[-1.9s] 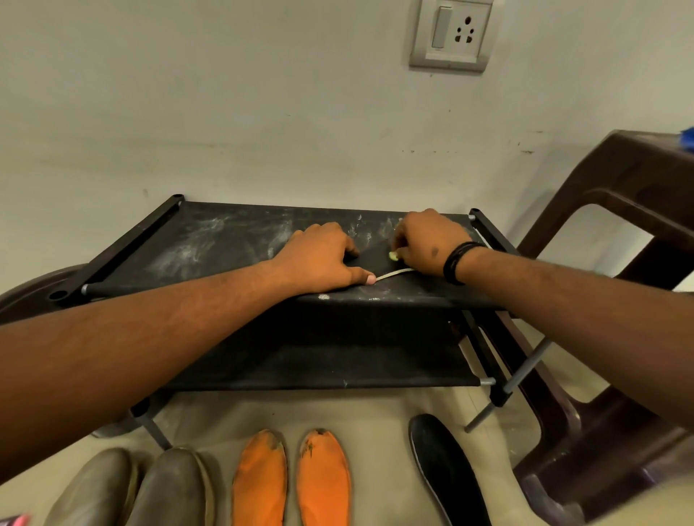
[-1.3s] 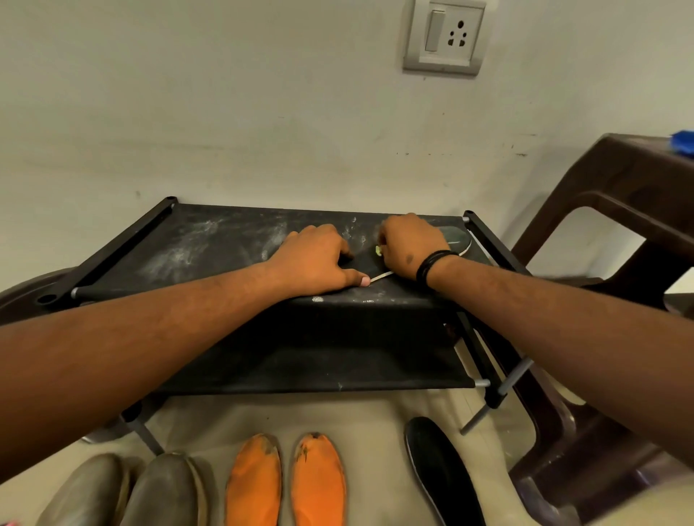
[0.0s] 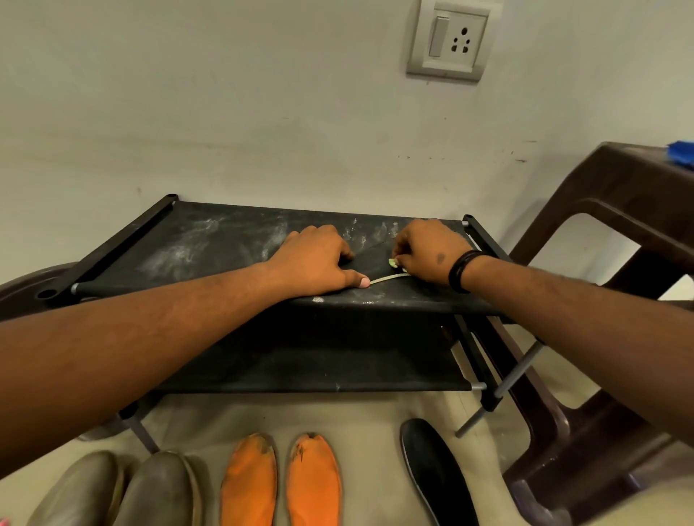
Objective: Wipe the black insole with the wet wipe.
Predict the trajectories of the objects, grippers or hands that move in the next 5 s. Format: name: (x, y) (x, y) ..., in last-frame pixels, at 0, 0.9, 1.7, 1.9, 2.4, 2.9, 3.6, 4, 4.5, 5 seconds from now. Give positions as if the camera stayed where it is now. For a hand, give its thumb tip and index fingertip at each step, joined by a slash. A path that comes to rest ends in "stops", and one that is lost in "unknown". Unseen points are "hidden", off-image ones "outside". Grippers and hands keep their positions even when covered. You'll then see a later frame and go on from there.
black insole with white edge: (370, 262) (354, 264) (373, 256) (378, 259) (370, 272) (360, 274) (362, 272) (355, 269) (371, 273) (359, 272)
crumpled wet wipe: (395, 262) (362, 270) (435, 234) (420, 255) (391, 267) (383, 283) (374, 268) (369, 277) (390, 259) (375, 273)
left hand: (370, 280)/(350, 264) (369, 281)/(344, 271) (378, 278)/(360, 251) (375, 283)/(367, 244) (374, 288)/(366, 259) (376, 288)/(369, 267) (376, 289)/(368, 260) (377, 287)/(368, 270) (375, 287)/(369, 256) (374, 287)/(368, 255)
right hand: (390, 261)/(387, 264) (369, 262)/(367, 265) (425, 216)/(417, 208) (418, 232)/(397, 225) (385, 256)/(379, 247) (387, 271)/(368, 276) (379, 263)/(381, 265) (379, 270)/(375, 272) (395, 262)/(390, 265) (378, 270)/(384, 271)

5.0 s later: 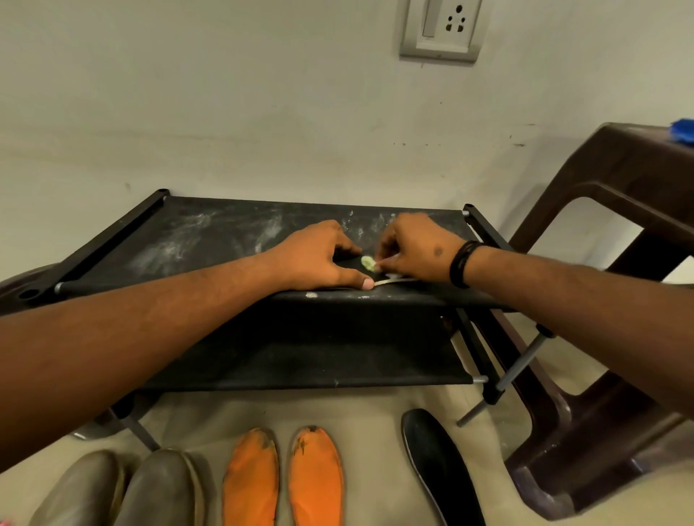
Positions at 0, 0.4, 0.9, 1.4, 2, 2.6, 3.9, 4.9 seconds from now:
black insole with white edge: (356, 264) (369, 262) (357, 263) (370, 265) (369, 264) (365, 264) (368, 266) (368, 261)
crumpled wet wipe: (372, 265) (404, 251) (375, 276) (401, 253) (398, 249) (375, 249) (391, 269) (383, 250)
left hand: (371, 278)/(365, 246) (374, 278)/(367, 244) (372, 279)/(366, 244) (372, 279)/(366, 244) (372, 278)/(366, 245) (377, 284)/(359, 260) (374, 279)/(365, 246) (377, 277)/(364, 241)
right hand: (375, 260)/(381, 262) (398, 252)/(401, 255) (389, 265)/(391, 267) (403, 251)/(410, 257) (402, 249)/(410, 257) (381, 249)/(380, 250) (400, 266)/(398, 268) (395, 240)/(396, 244)

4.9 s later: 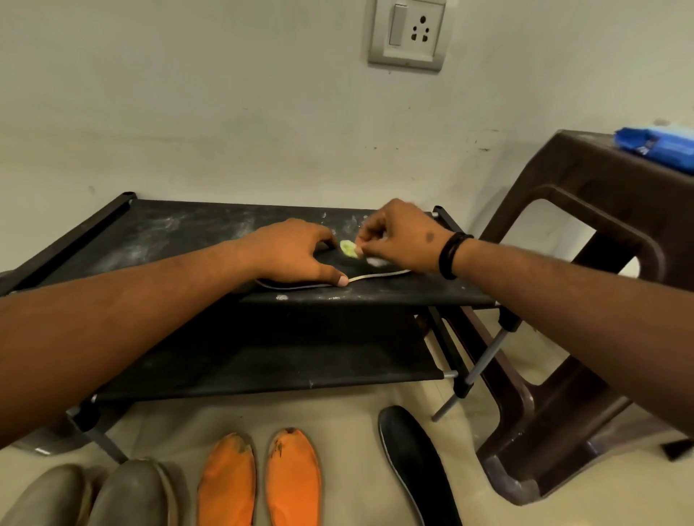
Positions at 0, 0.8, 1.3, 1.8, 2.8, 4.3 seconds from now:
black insole with white edge: (339, 261) (345, 264) (357, 267) (346, 280) (348, 272) (343, 282)
crumpled wet wipe: (354, 251) (362, 274) (378, 253) (349, 265) (394, 241) (341, 260)
left hand: (348, 278)/(336, 242) (367, 282)/(342, 274) (356, 273)/(332, 285) (335, 270)/(324, 283) (339, 267)/(324, 281) (333, 268)/(323, 281)
right hand: (365, 241)/(366, 245) (370, 266)/(371, 269) (382, 251)/(387, 256) (359, 264)/(361, 269) (393, 243)/(397, 251) (348, 256)/(345, 256)

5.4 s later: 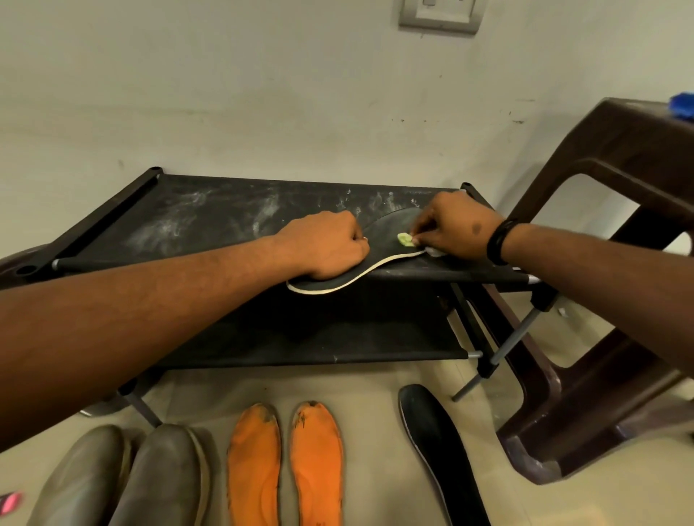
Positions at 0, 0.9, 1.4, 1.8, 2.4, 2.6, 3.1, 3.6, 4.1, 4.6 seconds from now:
black insole with white edge: (373, 245) (368, 260) (375, 247) (345, 240) (364, 235) (367, 236) (366, 239) (366, 241) (360, 237) (353, 239)
crumpled wet wipe: (410, 241) (371, 245) (396, 216) (440, 197) (406, 231) (397, 239) (399, 249) (429, 266) (434, 254) (430, 259)
left hand: (366, 242)/(359, 256) (360, 243)/(352, 259) (363, 241)/(355, 255) (335, 228)/(357, 220) (374, 251)/(365, 226) (372, 244)/(362, 226) (371, 249)/(360, 226) (369, 255)/(360, 227) (366, 258)/(347, 240) (355, 259)/(347, 228)
right hand: (418, 233)/(414, 234) (386, 245)/(386, 249) (401, 220)/(405, 226) (434, 184)/(437, 193) (413, 225)/(408, 229) (401, 233)/(412, 241) (406, 238)/(401, 241) (399, 239)/(398, 242) (400, 228)/(404, 233) (396, 226)/(400, 235)

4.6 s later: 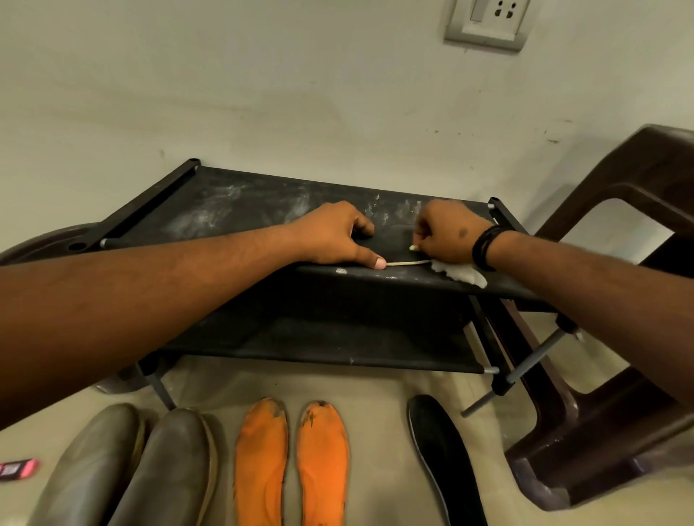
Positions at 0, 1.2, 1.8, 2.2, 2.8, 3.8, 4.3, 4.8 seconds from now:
black insole with white edge: (381, 244) (381, 242) (374, 241) (392, 201) (460, 316) (385, 480) (388, 479) (385, 458)
crumpled wet wipe: (455, 270) (441, 253) (468, 250) (483, 212) (575, 358) outside (447, 507) outside
left hand: (383, 263)/(374, 233) (386, 263)/(373, 225) (387, 263)/(358, 229) (431, 177)/(411, 186) (490, 362)/(497, 357) (379, 508)/(379, 512) (383, 493)/(374, 489) outside/(316, 512)
right hand: (424, 234)/(427, 244) (426, 223)/(431, 225) (443, 217)/(445, 219) (476, 184)/(484, 163) (555, 322)/(560, 314) (428, 525)/outside (442, 512)/(448, 504) outside

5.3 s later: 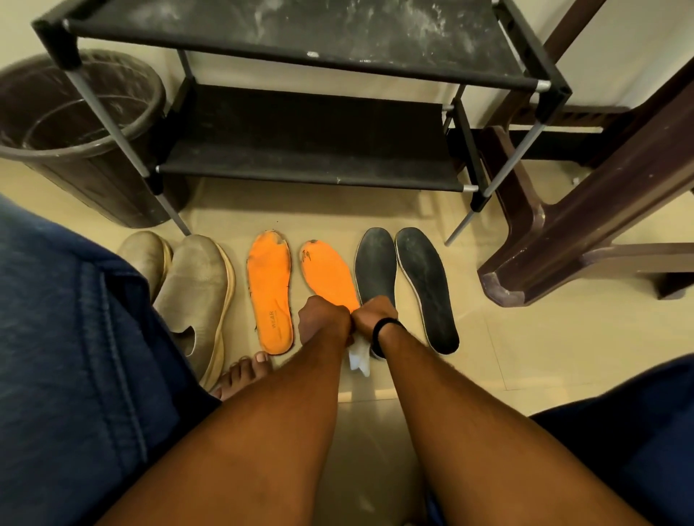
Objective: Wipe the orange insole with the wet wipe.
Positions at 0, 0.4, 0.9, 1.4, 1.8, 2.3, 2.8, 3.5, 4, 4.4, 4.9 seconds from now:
crumpled wet wipe: (359, 354) (395, 287) (428, 51) outside outside (431, 9) (443, 12) (452, 38) (428, 31) (436, 41) (425, 31)
orange insole: (335, 289) (340, 246) (351, 144) (351, 26) (359, 39) (359, 39) (359, 39) (379, 29) stops
left hand: (340, 315)/(333, 316) (372, 281)/(355, 246) (387, 69)/(377, 68) outside outside outside outside (401, 50)/(395, 35) (389, 57)/(395, 46) (390, 58)/(390, 45) (392, 60)/(376, 54)
right hand: (355, 322)/(356, 322) (362, 255)/(362, 259) (438, 22)/(422, 18) outside outside outside outside (451, 3)/(436, 3) (428, 22)/(428, 20) (434, 19)/(426, 19) (436, 19)/(424, 20)

